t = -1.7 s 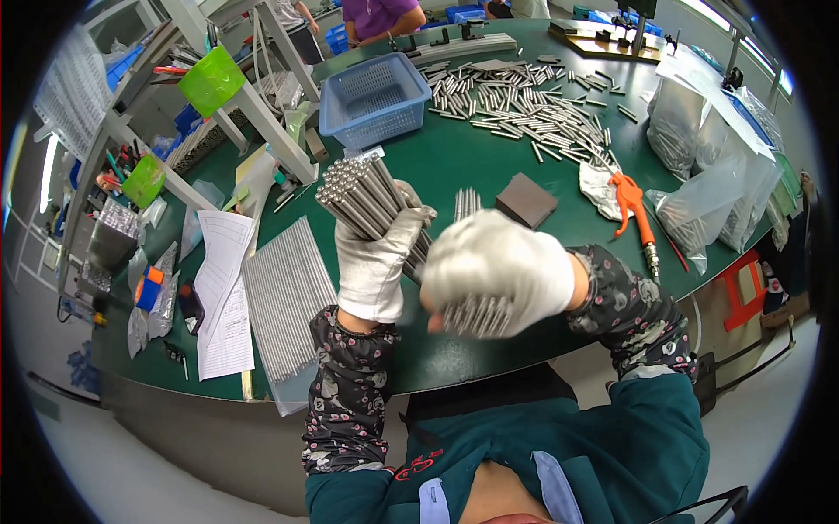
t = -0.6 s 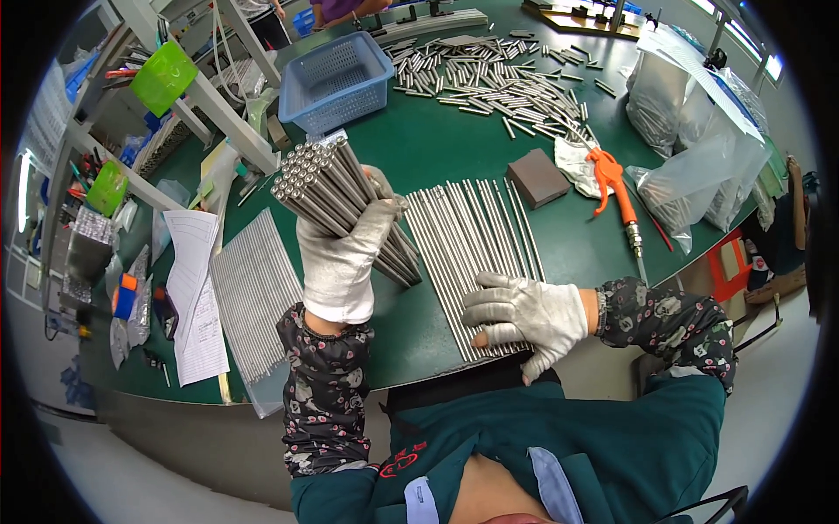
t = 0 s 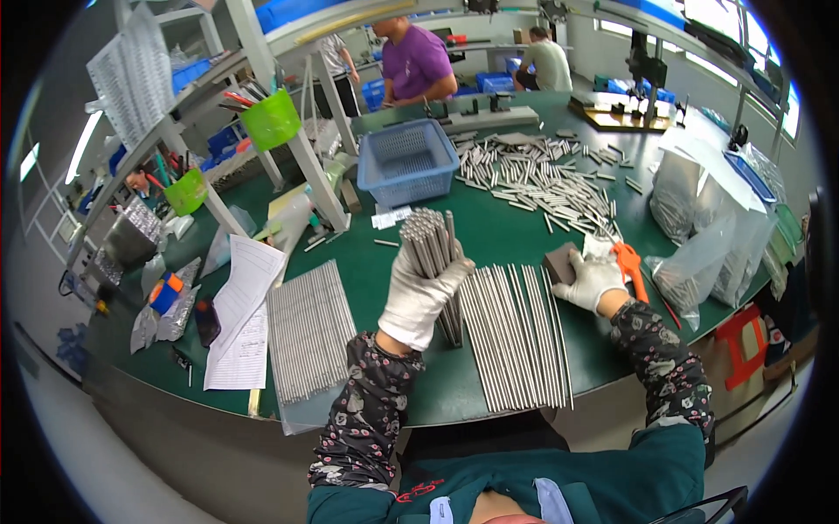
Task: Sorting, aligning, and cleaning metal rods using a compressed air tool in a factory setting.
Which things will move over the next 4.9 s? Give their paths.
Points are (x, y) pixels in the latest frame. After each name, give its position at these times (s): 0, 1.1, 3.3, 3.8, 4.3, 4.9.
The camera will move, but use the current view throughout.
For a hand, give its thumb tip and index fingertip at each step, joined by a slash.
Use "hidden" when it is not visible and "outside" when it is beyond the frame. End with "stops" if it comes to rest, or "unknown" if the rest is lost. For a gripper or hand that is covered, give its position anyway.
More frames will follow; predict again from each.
thick bundle of long metal rods: (435, 269) (434, 264) (452, 286) (444, 262) (446, 263) (443, 255)
brown sanding block: (564, 263) (442, 143) (415, 211) (422, 205) (418, 202) (451, 178)
left hand: (466, 264)/(453, 243) (463, 265)/(455, 240) (464, 234)/(457, 215) (469, 244)/(459, 225) (476, 247)/(460, 221) (468, 249)/(462, 237)
right hand: (557, 293)/(577, 255) (436, 190)/(434, 137) (432, 208)/(419, 166) (443, 214)/(431, 172) (437, 223)/(420, 180) (457, 208)/(448, 161)

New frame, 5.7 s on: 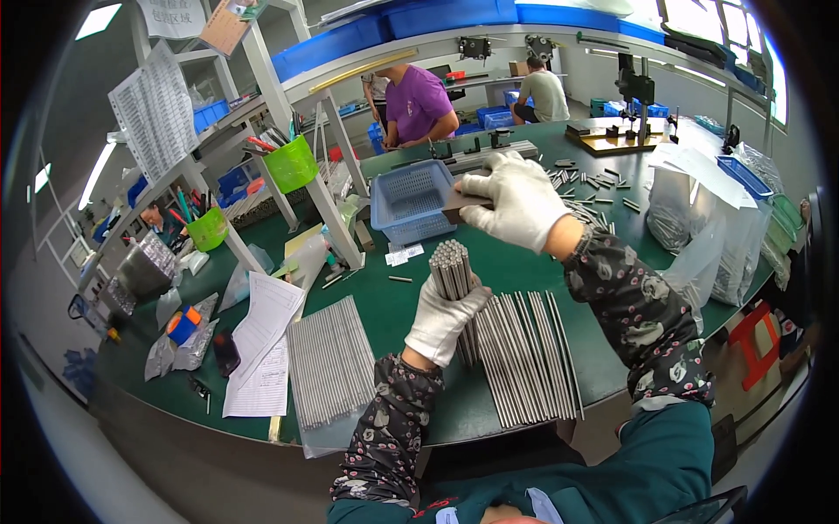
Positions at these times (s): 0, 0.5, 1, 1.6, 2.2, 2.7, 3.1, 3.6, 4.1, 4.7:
thick bundle of long metal rods: (456, 291) (451, 294) (452, 293) (395, 319) (488, 369) (417, 302) (420, 299) (428, 301) (430, 301) (437, 330)
brown sanding block: (472, 199) (493, 222) (565, 278) (571, 283) (571, 283) (571, 283) (571, 283) (566, 275) (571, 269) (406, 265)
left hand: (486, 293)/(474, 283) (482, 293)/(469, 283) (486, 293)/(471, 280) (376, 272)/(381, 269) (502, 357)/(499, 344) (454, 316)/(429, 296) (408, 290)/(412, 260) (458, 285)/(433, 267) (456, 284)/(434, 272) (433, 280)/(418, 256)
right hand: (454, 229)/(444, 196) (489, 239)/(483, 221) (548, 301)/(559, 266) (438, 396)/(428, 371) (513, 362)/(504, 394) (389, 318)/(402, 256) (391, 323)/(405, 261) (551, 297)/(563, 253) (565, 286)/(575, 257) (436, 267)/(412, 228)

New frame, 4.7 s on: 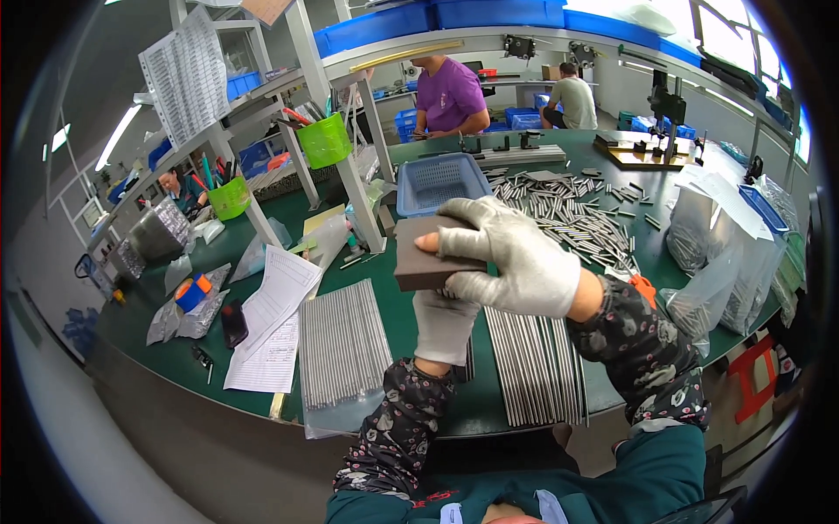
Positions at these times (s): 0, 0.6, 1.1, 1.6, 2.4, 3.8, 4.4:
thick bundle of long metal rods: (456, 321) (453, 291) (455, 310) (453, 296) (411, 321) (514, 466) (520, 473)
brown sanding block: (439, 252) (440, 228) (432, 242) (433, 242) (589, 289) (587, 302) (587, 302)
orange air blow gun: (644, 288) (644, 288) (644, 288) (644, 288) (644, 288) outside (657, 471)
left hand: (458, 270)/(444, 245) (480, 279)/(454, 253) (461, 271)/(452, 251) (458, 266)/(450, 247) (413, 293)/(394, 282) (527, 479)/(537, 451) (527, 483)/(541, 457)
right hand: (465, 258)/(446, 215) (465, 255)/(449, 223) (462, 261)/(444, 224) (470, 240)/(455, 208) (593, 293)/(605, 268) outside (648, 495)/(659, 480)

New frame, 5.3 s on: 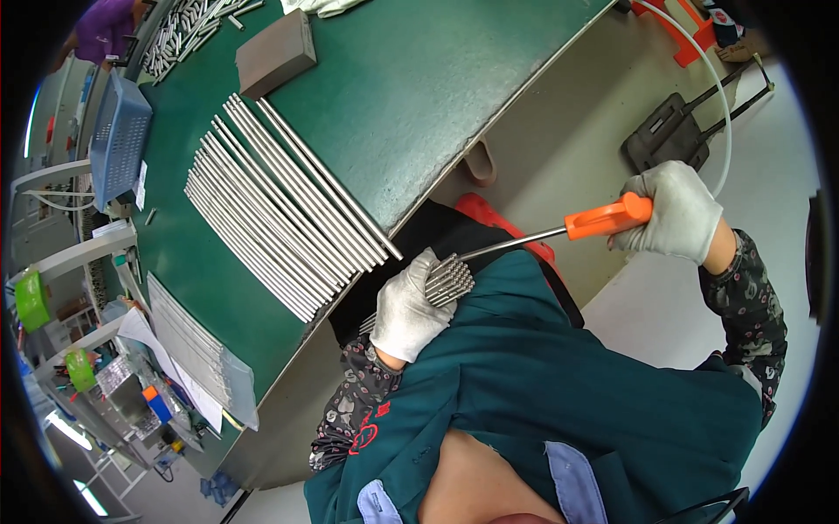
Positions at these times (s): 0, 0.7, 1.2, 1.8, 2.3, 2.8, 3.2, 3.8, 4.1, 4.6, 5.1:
thick bundle of long metal rods: (427, 291) (424, 287) (426, 289) (431, 282) (433, 273) (344, 344) (343, 355) (381, 329) (364, 325) (316, 357) (256, 447)
orange air blow gun: (610, 217) (610, 218) (612, 217) (594, 220) (607, 196) (509, 247) (495, 245) (524, 226) (595, 204) (241, 113) (254, 129)
left hand: (442, 287)/(438, 260) (439, 284)/(432, 257) (444, 286)/(435, 261) (449, 289)/(434, 249) (452, 284)/(433, 240) (380, 337)/(352, 324) (357, 353)/(356, 343) (402, 325)/(385, 311) (387, 326)/(374, 316) (345, 352)/(335, 349) (251, 453)/(246, 442)
right hand: (620, 239)/(629, 201) (620, 244)/(627, 206) (622, 250)/(631, 213) (611, 252)/(625, 224) (611, 230)/(617, 194) (519, 275)/(527, 253) (507, 276)/(517, 252) (533, 253)/(537, 236) (563, 213)/(543, 190) (331, 85)/(306, 52) (322, 77)/(292, 67)

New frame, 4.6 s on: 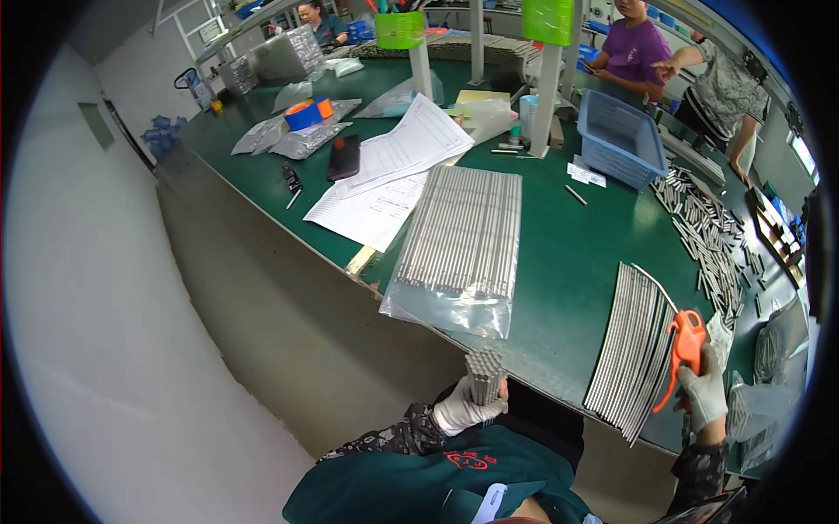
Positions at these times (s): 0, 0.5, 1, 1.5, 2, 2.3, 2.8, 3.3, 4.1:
thick bundle of long metal rods: (484, 377) (379, 316) (367, 236) (369, 239) (367, 242) (370, 240) (371, 244) (369, 240) (363, 240)
orange air blow gun: (687, 341) (660, 326) (645, 301) stops
printed paper sheets: (404, 147) (404, 147) (404, 147) (404, 147) (404, 138) (423, 114) (421, 54) (482, 219) (501, 150)
left hand: (506, 409)/(500, 396) (366, 306)/(375, 296) (349, 223)/(352, 220) (356, 224)/(362, 222) (356, 227)/(360, 224) (359, 225)/(364, 222) (359, 228)/(363, 225) (354, 221)/(361, 218) (352, 223)/(362, 217)
right hand: (683, 378)/(691, 350) (673, 354)/(679, 334) (667, 284)/(669, 254) (488, 150)/(499, 148) (464, 123)/(471, 124) (474, 76)/(482, 72) (511, 54)/(515, 46) (549, 302)/(546, 291) (598, 182)/(595, 194)

